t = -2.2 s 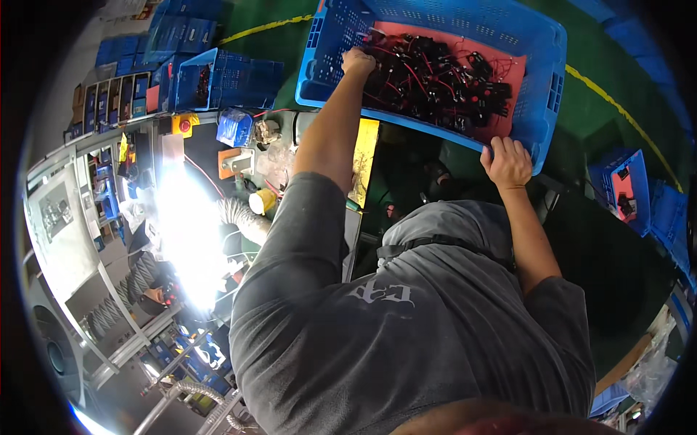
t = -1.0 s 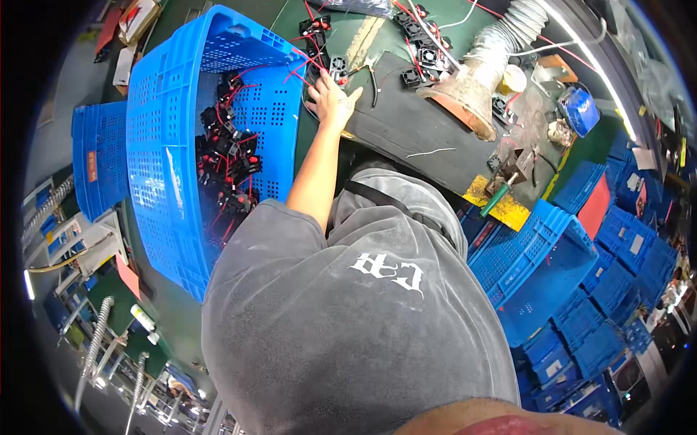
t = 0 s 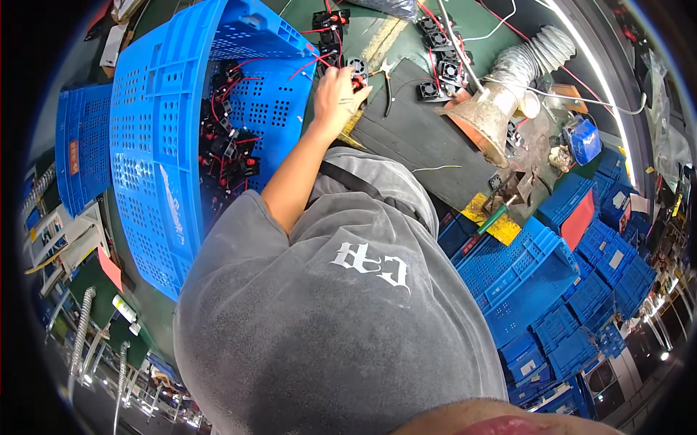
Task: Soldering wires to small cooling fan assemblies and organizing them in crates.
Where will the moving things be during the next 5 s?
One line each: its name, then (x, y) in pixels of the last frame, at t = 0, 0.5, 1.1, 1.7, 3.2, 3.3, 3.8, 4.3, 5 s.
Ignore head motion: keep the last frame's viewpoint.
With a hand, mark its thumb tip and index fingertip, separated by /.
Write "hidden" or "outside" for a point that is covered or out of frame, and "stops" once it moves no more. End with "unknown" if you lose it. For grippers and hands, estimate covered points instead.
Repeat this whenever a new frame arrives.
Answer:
bunch of black fan assemblies with red wires: (355, 73) (360, 73) (376, 75) (407, 61) (435, 41) (433, 40) (411, 35) (392, 41) (403, 82)
left hand: (369, 89)/(350, 70) (379, 89)/(365, 49) (382, 95)/(377, 45) (423, 83)/(410, 26) (433, 59)/(454, 29) (431, 60)/(452, 28) (418, 57)/(429, 29) (400, 60)/(409, 32) (404, 102)/(462, 55)
right hand: (495, 307)/(496, 321) (485, 304)/(489, 321) (479, 307)/(484, 326) (463, 303)/(472, 321) stops

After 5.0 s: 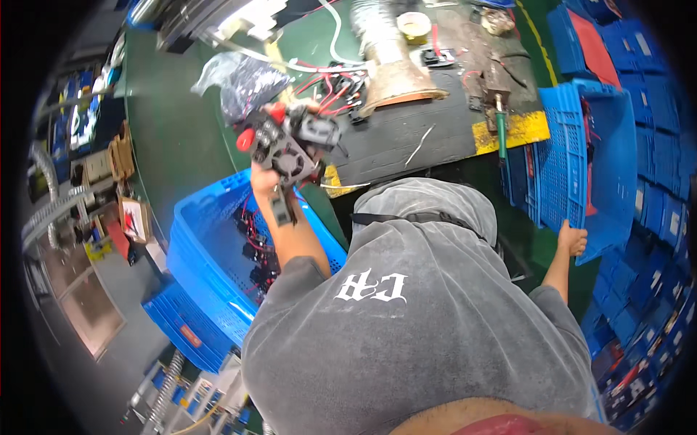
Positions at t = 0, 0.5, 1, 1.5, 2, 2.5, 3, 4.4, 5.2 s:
bunch of black fan assemblies with red wires: (292, 150) (534, 155) (591, 191) (591, 196) (588, 197) hidden hidden hidden hidden
small black square fan with red wire: (356, 113) (356, 113) (356, 113) (356, 113) (356, 113) (356, 113) (356, 113) (343, 107) (341, 120)
left hand: (274, 181)/(280, 106) (568, 185)/(571, 133) (600, 196)/(599, 187) (606, 189)/(601, 185) (523, 104)/(525, 100) (328, 119)/(322, 117) (367, 106)/(338, 66) (348, 111)/(343, 71) (344, 112)/(314, 80)
right hand: (567, 219)/(583, 232) (576, 219)/(572, 220) (576, 217)/(572, 220) (572, 216)/(569, 221) (576, 219)/(573, 221) (587, 202)/(584, 206) (591, 203)/(587, 214) stops

